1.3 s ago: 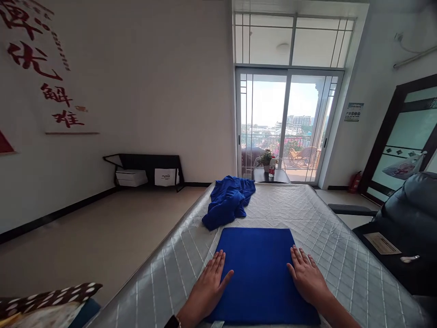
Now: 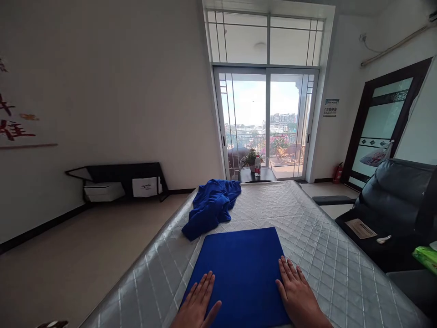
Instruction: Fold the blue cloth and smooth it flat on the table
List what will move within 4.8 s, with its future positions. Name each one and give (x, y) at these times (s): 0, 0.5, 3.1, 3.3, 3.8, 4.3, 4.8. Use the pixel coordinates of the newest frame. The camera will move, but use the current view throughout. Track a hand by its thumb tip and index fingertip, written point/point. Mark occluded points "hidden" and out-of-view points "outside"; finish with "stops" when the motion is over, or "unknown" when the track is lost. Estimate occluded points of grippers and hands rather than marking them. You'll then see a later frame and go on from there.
left hand: (220, 306)/(219, 276) (214, 311)/(211, 281) (209, 307)/(198, 283) (252, 292)/(245, 265) (245, 267)/(235, 250) (212, 268)/(202, 252) (209, 268)/(201, 253)
right hand: (277, 280)/(279, 262) (277, 302)/(279, 278) (272, 265)/(274, 250) (273, 265)/(275, 249) (274, 265)/(275, 249) (273, 266)/(275, 250) (268, 241)/(270, 230)

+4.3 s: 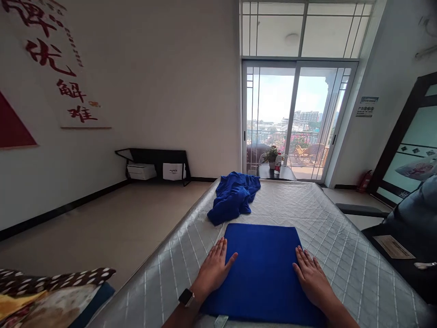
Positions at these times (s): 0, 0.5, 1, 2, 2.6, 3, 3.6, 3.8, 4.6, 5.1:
left hand: (236, 256)/(226, 240) (233, 255)/(225, 240) (233, 253)/(225, 238) (272, 239)/(265, 228) (242, 235)/(234, 225) (242, 235)/(234, 225) (266, 237)/(258, 225) (300, 250)/(295, 235) (242, 236)/(235, 226) (242, 236)/(234, 226)
right hand: (295, 267)/(296, 251) (290, 242)/(291, 231) stops

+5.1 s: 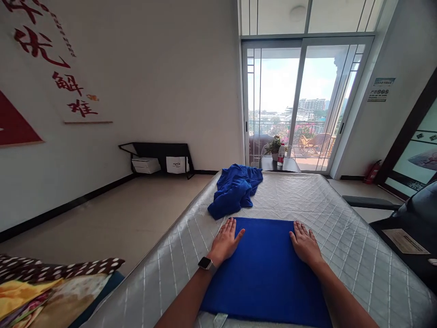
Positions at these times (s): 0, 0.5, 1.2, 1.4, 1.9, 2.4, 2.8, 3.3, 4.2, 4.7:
left hand: (243, 231)/(235, 221) (268, 232)/(258, 221) (271, 232)/(266, 222) (248, 228)/(242, 219) (243, 227)/(236, 217) (243, 228)/(237, 218) (243, 227)/(236, 218) (292, 248)/(286, 232) (242, 234)/(234, 222) (239, 232)/(230, 222)

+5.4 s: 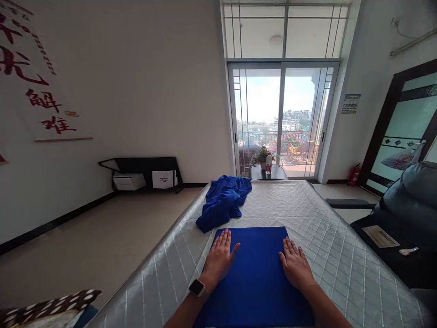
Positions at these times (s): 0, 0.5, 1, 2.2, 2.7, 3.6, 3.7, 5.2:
left hand: (240, 247)/(233, 232) (277, 257)/(271, 242) (225, 262)/(218, 246) (280, 283)/(277, 258) (255, 288)/(251, 262) (231, 304)/(227, 273) (244, 309)/(240, 275) (221, 315)/(216, 278)
right hand: (281, 254)/(284, 240) (283, 255)/(285, 240) (282, 254)/(285, 240) (286, 282)/(287, 262) (287, 280)/(288, 261) (286, 303)/(291, 279) (286, 302)/(290, 278) (286, 287)/(287, 267)

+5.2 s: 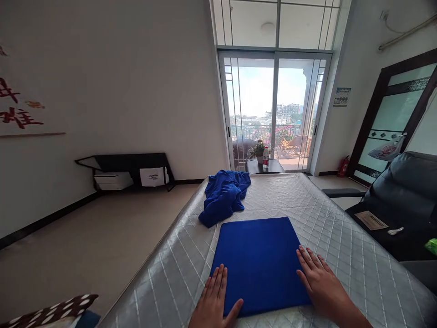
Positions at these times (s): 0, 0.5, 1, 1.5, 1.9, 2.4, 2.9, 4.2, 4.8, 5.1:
left hand: (237, 302)/(229, 268) (250, 286)/(241, 258) (293, 245)/(285, 231) (239, 243)/(229, 232) (239, 242)/(228, 231) (239, 243)/(229, 230) (254, 237)/(240, 226) (239, 231)/(229, 223) (240, 231)/(229, 223) (264, 225)/(253, 219)
right hand: (296, 270)/(295, 252) (286, 243)/(289, 230) (289, 244)/(288, 231) (288, 243)/(289, 230) (285, 234)/(287, 222) (282, 230)/(284, 219) stops

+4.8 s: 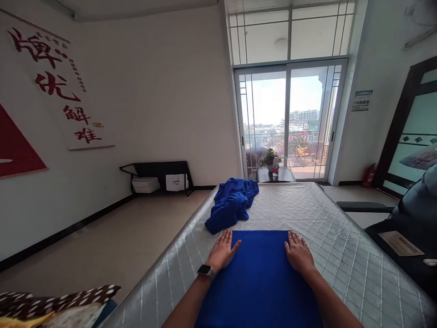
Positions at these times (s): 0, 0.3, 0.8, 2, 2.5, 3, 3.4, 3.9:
left hand: (240, 241)/(231, 232) (264, 238)/(254, 230) (297, 244)/(292, 233) (284, 242)/(278, 233) (252, 240)/(245, 231) (239, 239)/(231, 231) stops

